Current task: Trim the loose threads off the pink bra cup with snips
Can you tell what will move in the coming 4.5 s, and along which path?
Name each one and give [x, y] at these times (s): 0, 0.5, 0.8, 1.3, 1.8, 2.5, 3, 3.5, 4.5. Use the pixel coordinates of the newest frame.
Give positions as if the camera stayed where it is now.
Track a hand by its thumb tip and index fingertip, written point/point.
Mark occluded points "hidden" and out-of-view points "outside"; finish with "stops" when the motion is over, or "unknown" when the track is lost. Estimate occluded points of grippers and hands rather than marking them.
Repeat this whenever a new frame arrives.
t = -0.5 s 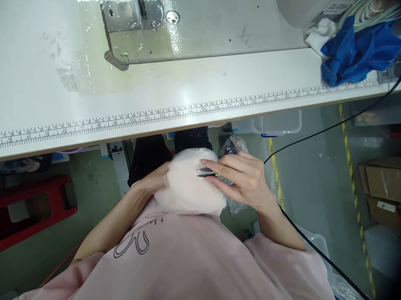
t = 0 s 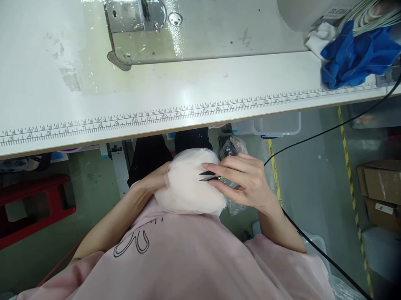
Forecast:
green and black thread snips: [216, 177] [213, 174] [213, 174] [211, 176] [219, 176] [214, 176] [213, 173] [219, 166] [217, 156]
left hand: [193, 179]/[199, 165] [192, 178]/[200, 167] [192, 180]/[197, 170] [191, 180]/[196, 167] [187, 178]/[192, 169] [188, 179]/[192, 168] unknown
right hand: [209, 178]/[204, 167] [207, 175]/[203, 164] [206, 175]/[201, 165] [204, 178]/[198, 167] [210, 177]/[208, 170] [209, 175]/[207, 168] [210, 172]/[208, 167] [208, 162]/[204, 165] [201, 155]/[204, 160]

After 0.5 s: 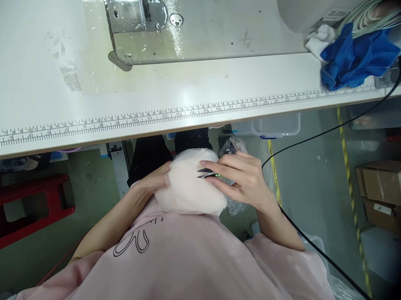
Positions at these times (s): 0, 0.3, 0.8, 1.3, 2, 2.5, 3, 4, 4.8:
green and black thread snips: [214, 174] [213, 175] [211, 176] [219, 176] [214, 176] [213, 173] [219, 166] [217, 157] [219, 167]
right hand: [207, 175]/[203, 164] [206, 176]/[201, 165] [204, 179]/[198, 167] [211, 177]/[208, 170] [209, 175]/[207, 169] [210, 172]/[208, 167] [209, 162]/[204, 165] [201, 155]/[204, 161] [212, 165]/[214, 167]

